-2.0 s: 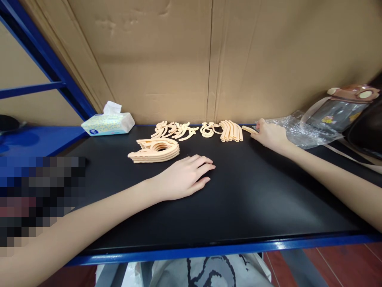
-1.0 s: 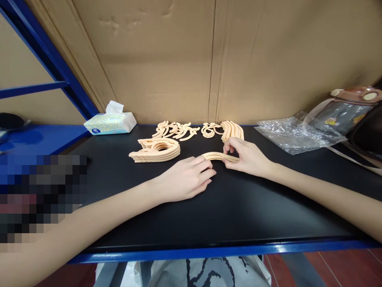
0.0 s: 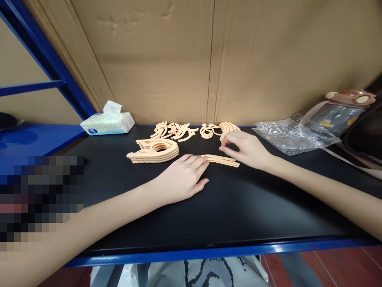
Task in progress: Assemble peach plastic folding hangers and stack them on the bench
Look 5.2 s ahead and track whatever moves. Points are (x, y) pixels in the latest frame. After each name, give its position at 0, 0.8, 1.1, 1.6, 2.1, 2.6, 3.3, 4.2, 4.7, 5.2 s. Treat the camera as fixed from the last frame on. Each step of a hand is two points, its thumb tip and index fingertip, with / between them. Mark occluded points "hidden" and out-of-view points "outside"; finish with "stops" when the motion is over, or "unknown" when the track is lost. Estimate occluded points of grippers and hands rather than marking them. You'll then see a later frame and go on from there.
peach plastic hanger hook: hidden (204, 128) (204, 122) (194, 171) (197, 177) (200, 183) (205, 182) stops
left hand: (208, 179)/(210, 164) (207, 179)/(208, 164) (207, 176)/(211, 165) (219, 208)/(214, 209) (203, 181)/(204, 188) (194, 173)/(198, 181) (194, 175)/(193, 184) stops
right hand: (221, 149)/(224, 150) (206, 132)/(207, 136) (206, 128)/(206, 132) (210, 189)/(211, 193) (201, 187)/(209, 190) (199, 189)/(210, 189) (207, 131)/(207, 130) (192, 127)/(190, 127) (190, 129)/(186, 128) (194, 126)/(193, 127)

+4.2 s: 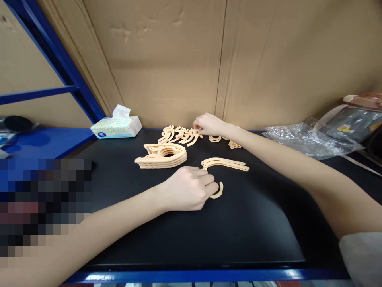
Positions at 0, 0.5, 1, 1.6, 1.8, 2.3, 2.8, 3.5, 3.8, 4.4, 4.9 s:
peach plastic hanger hook: (217, 191) (217, 192) (216, 192) (218, 192) (219, 192) (220, 191) (209, 177) (201, 185) (197, 177) (219, 179) (232, 174)
pair of peach plastic hanger clips: (194, 139) (193, 136) (192, 135) (235, 168) (235, 171) (234, 177) (231, 182) (227, 184) (226, 186) (230, 187) (232, 187)
left hand: (206, 183)/(205, 193) (206, 184)/(205, 194) (205, 183)/(205, 194) (208, 184)/(207, 193) (210, 183)/(207, 193) (210, 184)/(207, 193) (214, 201)/(211, 204) (201, 203)/(199, 207) (201, 196)/(200, 198) (216, 202)/(214, 205) (219, 181)/(219, 182)
right hand: (200, 131)/(197, 131) (198, 132)/(193, 132) (202, 130)/(200, 131) (246, 170)/(246, 170) (248, 173)/(242, 171) (248, 178)/(240, 175) (244, 177)/(237, 178) (243, 179)/(231, 177) (242, 181)/(230, 176) (241, 189)/(226, 176) (252, 183)/(241, 182)

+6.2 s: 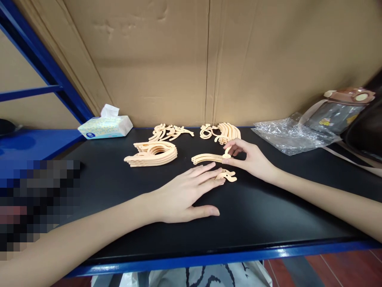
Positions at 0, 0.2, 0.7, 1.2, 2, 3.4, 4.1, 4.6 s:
peach plastic hanger arm: (213, 159) (213, 159) (213, 159) (213, 159) (210, 159) (185, 185) (190, 170) (193, 170)
pair of peach plastic hanger clips: (222, 177) (223, 180) (217, 186) stops
left hand: (219, 215)/(227, 182) (218, 213)/(226, 185) (218, 197)/(219, 176) (195, 165)/(195, 164) (193, 160)/(195, 159) (202, 153)/(208, 153) (205, 178)/(206, 177) (210, 179)/(212, 174)
right hand: (222, 162)/(225, 151) (222, 161)/(225, 151) (222, 164)/(219, 150) (226, 155)/(219, 148) (226, 155)/(218, 150) (228, 153)/(221, 154) (225, 160)/(224, 157) (225, 162)/(225, 160)

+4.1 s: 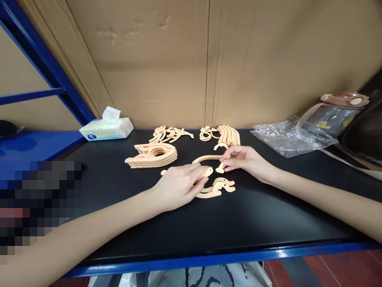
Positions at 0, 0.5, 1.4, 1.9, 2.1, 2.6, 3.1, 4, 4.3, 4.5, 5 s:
peach plastic hanger arm: (190, 171) (193, 172) (193, 172) (191, 172) (190, 173) (190, 176) (182, 175) (177, 184) stops
peach plastic hanger arm: (213, 157) (213, 157) (213, 157) (213, 157) (213, 157) (218, 157) (216, 160) (218, 169) (217, 167) (217, 168) (217, 170)
peach plastic hanger hook: (225, 155) (225, 157) (222, 160) (222, 159) (221, 159) (211, 148) (203, 145) (201, 152) (196, 145) (194, 144) (201, 151)
left hand: (205, 179)/(206, 178) (209, 181)/(211, 176) (210, 182)/(211, 177) (209, 179)/(210, 175) (208, 178)/(208, 176) (200, 174)/(205, 166) (204, 173)/(202, 168) (203, 167)/(206, 170) (201, 158)/(208, 163) (200, 157)/(207, 160) (204, 163)/(211, 170)
right hand: (224, 162)/(223, 159) (225, 164)/(224, 162) (221, 171)/(219, 170) (220, 167)/(218, 168) (219, 167)/(216, 167) (227, 155)/(224, 154) (231, 158)/(229, 160) (220, 165)/(223, 169) (222, 162)/(223, 166) (222, 163)/(224, 167) (219, 170)/(225, 168)

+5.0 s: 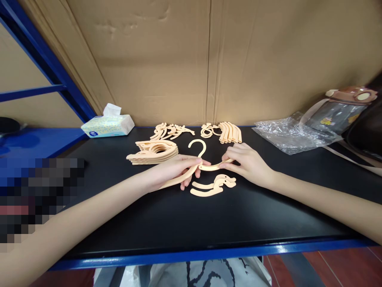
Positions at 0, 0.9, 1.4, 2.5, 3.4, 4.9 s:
left hand: (204, 159)/(212, 166) (206, 163)/(212, 174) (206, 163)/(213, 171) (205, 167)/(213, 170) stops

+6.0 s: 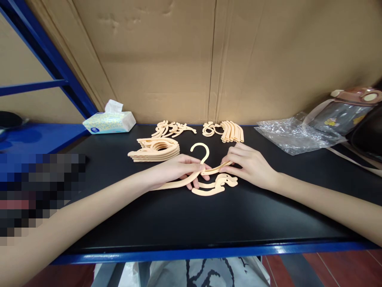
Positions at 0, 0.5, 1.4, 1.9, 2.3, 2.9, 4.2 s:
peach plastic hanger arm: (178, 184) (178, 184) (179, 185) (180, 185) (180, 185) (181, 183) (172, 171)
peach plastic hanger arm: (218, 169) (218, 168) (218, 170) (218, 170) (218, 172) (219, 173) (219, 177)
left hand: (210, 168)/(215, 171) (211, 169)/(214, 172) (211, 170)/(215, 173) (210, 169)/(212, 174) (209, 170)/(212, 175) (207, 166)/(212, 171) (204, 179)/(191, 178)
right hand: (221, 169)/(223, 166) (222, 170)/(223, 165) (222, 170)/(225, 165) (222, 170)/(224, 167) (222, 171)/(226, 169) (221, 172)/(230, 173) (221, 177)/(231, 174)

